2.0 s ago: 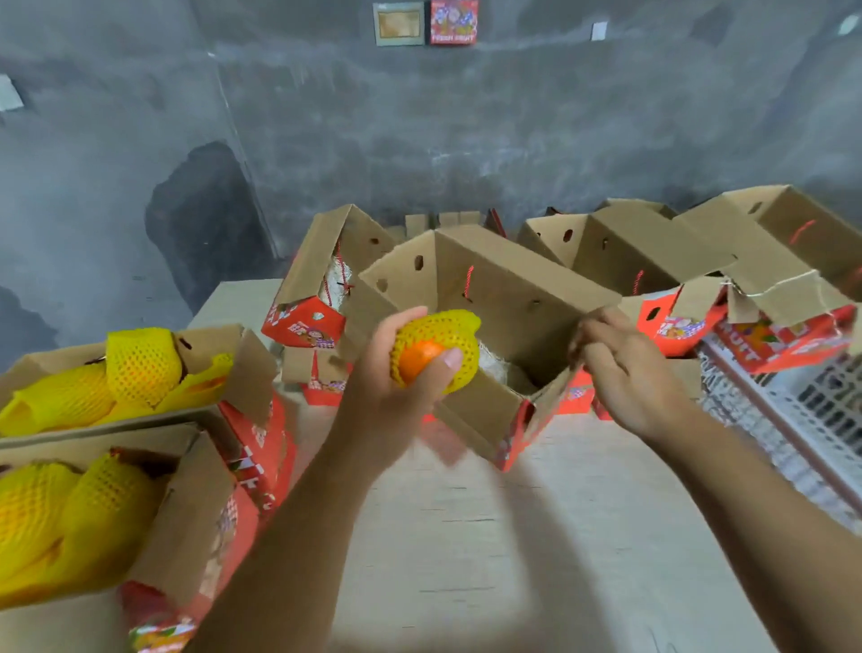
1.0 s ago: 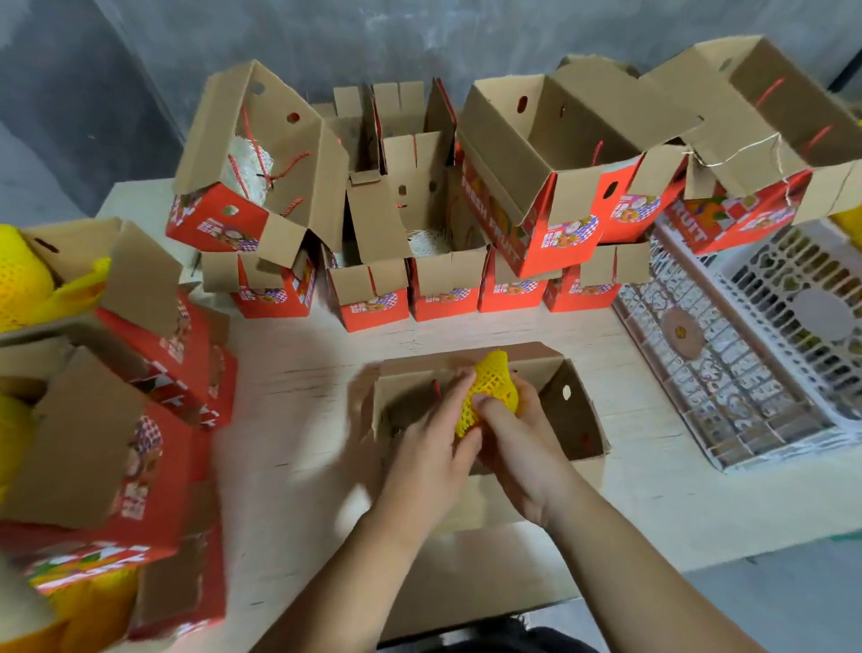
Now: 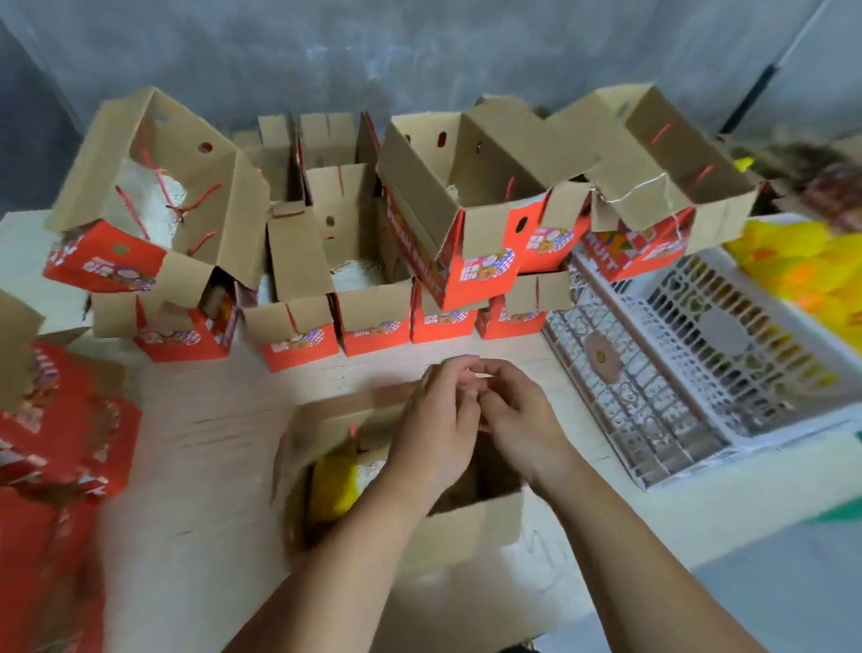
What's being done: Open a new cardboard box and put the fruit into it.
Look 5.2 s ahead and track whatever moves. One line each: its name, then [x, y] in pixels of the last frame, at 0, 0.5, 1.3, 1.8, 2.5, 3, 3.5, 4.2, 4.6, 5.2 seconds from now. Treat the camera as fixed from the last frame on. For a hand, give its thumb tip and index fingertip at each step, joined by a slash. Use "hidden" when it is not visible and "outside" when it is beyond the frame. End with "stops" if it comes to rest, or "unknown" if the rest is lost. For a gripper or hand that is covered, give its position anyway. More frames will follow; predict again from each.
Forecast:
orange in yellow foam net: hidden hidden [810, 255] [809, 265] [634, 296] [352, 458] [357, 457] [345, 481] [380, 481] [487, 453]
orange in yellow foam net: hidden [854, 294] [854, 294] [841, 278] [683, 294] [407, 430] [435, 457] [414, 434] [452, 436] [524, 440]
left hand: [466, 391]/[484, 361] [759, 292]/[794, 270] [782, 237]/[752, 264] [805, 262]/[743, 277] [637, 309]/[586, 302] [353, 425]/[349, 440] [370, 439]/[347, 438] [341, 444]/[333, 455] [365, 450]/[372, 451] [658, 343]/[671, 350]
right hand: [484, 394]/[464, 371] [775, 284]/[769, 274] [819, 279]/[851, 229] [810, 278]/[836, 267] [684, 285]/[645, 280] [415, 428]/[396, 422] [428, 466]/[458, 435] [397, 437]/[427, 418] [404, 453]/[404, 449] [654, 346]/[646, 331]

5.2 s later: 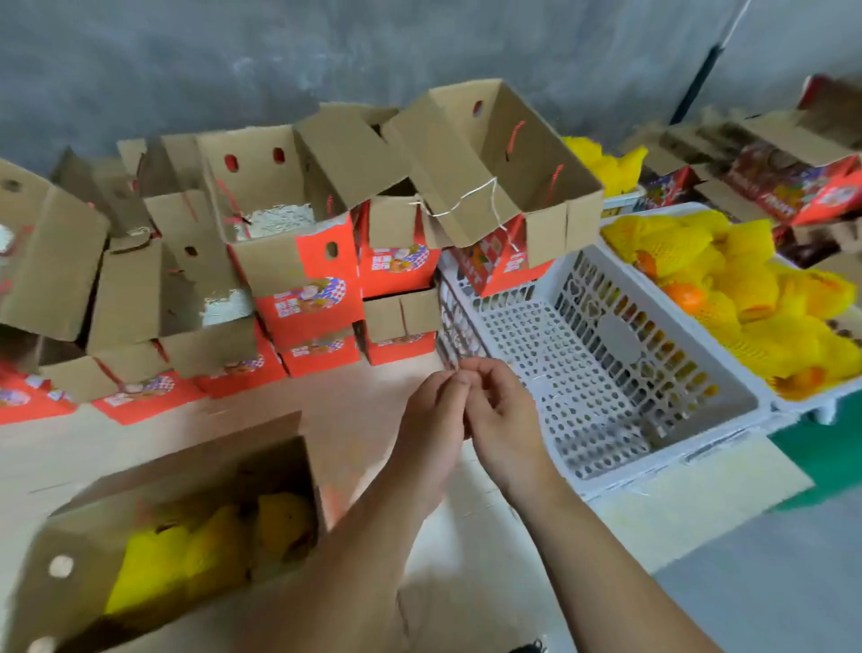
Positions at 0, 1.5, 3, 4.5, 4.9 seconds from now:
orange in yellow foam net: hidden [829, 278] outside [212, 586] hidden
orange in yellow foam net: hidden [804, 332] [17, 550] [276, 561] hidden
left hand: [465, 382]/[486, 387] [719, 284]/[711, 306] [46, 525]/[90, 500] [504, 374]/[496, 379] [714, 325]/[708, 329]
right hand: [469, 384]/[459, 367] [768, 358]/[796, 329] [118, 505]/[121, 486] [504, 392]/[488, 375] [717, 338]/[713, 321]

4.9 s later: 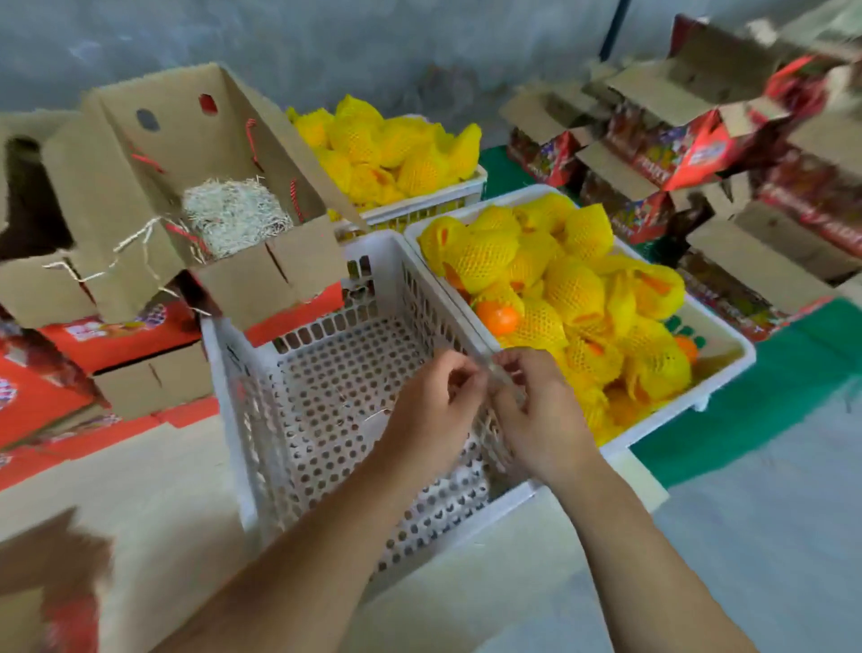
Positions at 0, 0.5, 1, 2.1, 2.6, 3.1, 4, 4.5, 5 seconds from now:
orange in yellow foam net: [478, 256] [504, 256] [477, 254] [125, 516] outside outside outside outside hidden
orange in yellow foam net: [498, 311] [498, 311] [498, 306] [199, 555] outside outside outside outside outside
left hand: [485, 373]/[482, 376] [507, 284]/[477, 228] [494, 285]/[451, 253] [117, 482]/[188, 465] outside outside outside outside outside
right hand: [498, 385]/[492, 364] [538, 360]/[541, 314] [490, 336]/[513, 284] [150, 628]/[158, 478] outside outside outside outside outside

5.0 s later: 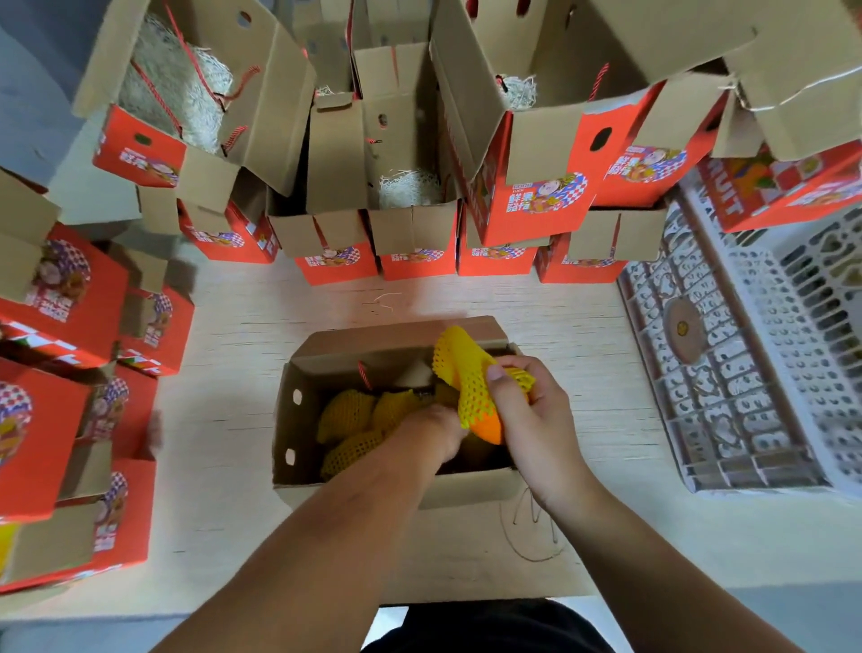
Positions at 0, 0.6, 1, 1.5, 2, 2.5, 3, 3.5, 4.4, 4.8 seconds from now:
orange in yellow foam net: [474, 385] [449, 397] [448, 390] [390, 385] [372, 392] [381, 416] [348, 411] stops
left hand: [462, 422]/[458, 412] [399, 411]/[400, 390] [392, 455]/[401, 426] [361, 393]/[377, 358] [290, 424]/[308, 376] [317, 403]/[316, 368] [712, 358]/[736, 357] outside outside outside
right hand: [495, 368]/[489, 365] [421, 439]/[438, 378] [406, 436]/[453, 363] [352, 440]/[373, 378] [327, 410]/[370, 388] [369, 391]/[363, 382] [742, 364]/[723, 346] outside outside outside

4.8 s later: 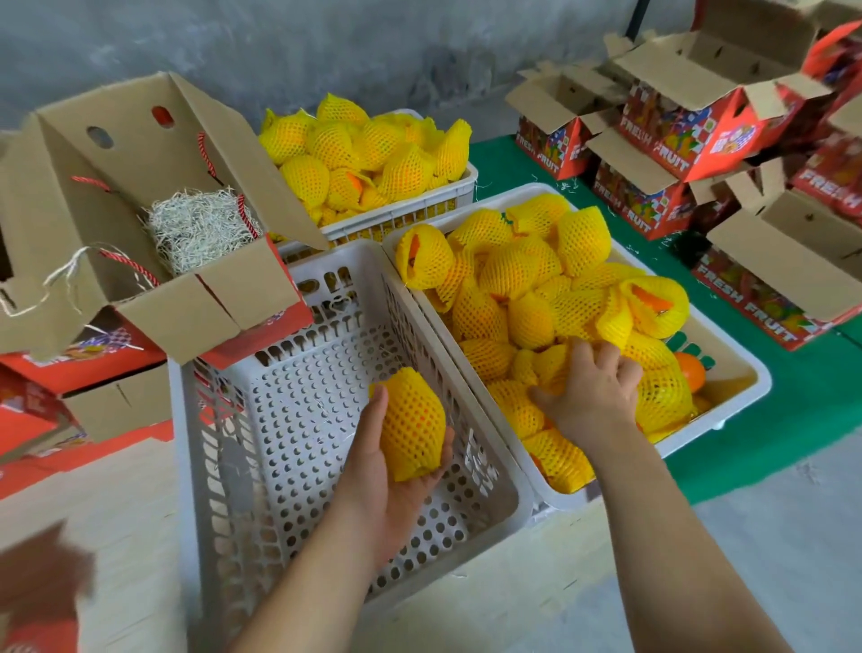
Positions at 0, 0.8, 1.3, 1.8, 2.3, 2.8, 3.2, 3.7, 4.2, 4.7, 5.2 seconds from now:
orange in yellow foam net: [409, 423] [99, 546] outside outside outside outside outside outside hidden hidden hidden
orange in yellow foam net: [555, 368] [137, 561] outside outside outside outside outside outside hidden hidden hidden
left hand: [394, 389]/[418, 398] [81, 533]/[135, 480] outside outside outside outside outside outside outside [185, 549]/[230, 527] [519, 407]/[535, 393]
right hand: [533, 382]/[580, 334] [140, 526]/[189, 491] outside outside outside outside outside outside outside [222, 531]/[225, 506] [614, 366]/[656, 318]

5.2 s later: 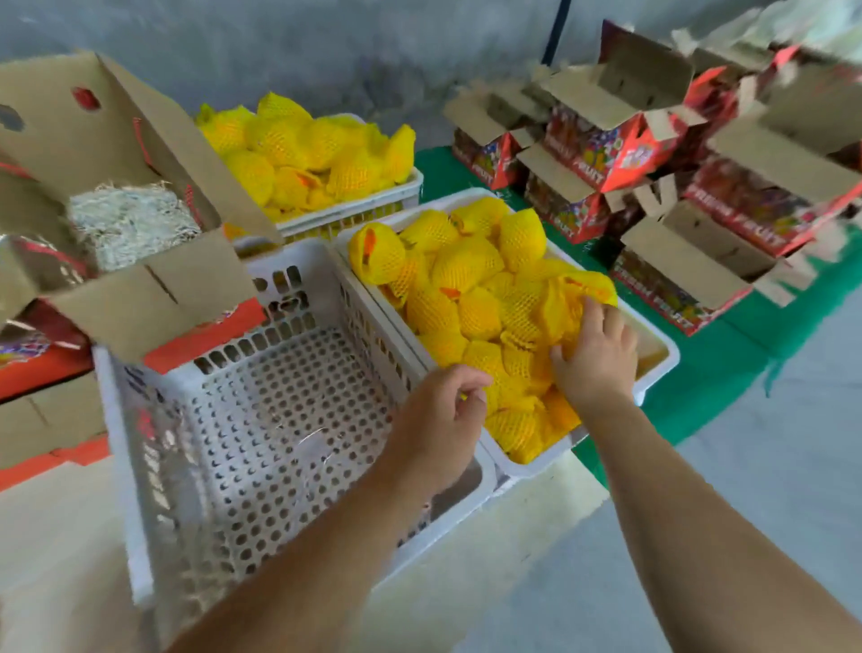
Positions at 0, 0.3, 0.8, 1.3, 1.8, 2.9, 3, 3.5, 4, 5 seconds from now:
orange in yellow foam net: [590, 292] [590, 292] [583, 296] [537, 317] [548, 302] [504, 326] [495, 320] [489, 309] [491, 304] outside
orange in yellow foam net: hidden [534, 302] [534, 302] [534, 302] [534, 302] [534, 302] [534, 302] [534, 302] [539, 291] outside
left hand: [479, 387]/[492, 373] [503, 350]/[510, 337] [506, 342]/[510, 329] [536, 347]/[513, 313] [513, 336]/[500, 341] [519, 352]/[481, 301] [510, 347]/[472, 296] [508, 335]/[461, 286] [514, 328]/[465, 282] outside
right hand: [556, 349]/[587, 305] [569, 323]/[618, 269] [564, 312]/[604, 285] [561, 290]/[519, 330] [544, 316]/[559, 291] [566, 316]/[589, 316] [565, 313]/[613, 297] [532, 329]/[535, 288] [513, 321]/[522, 284] outside

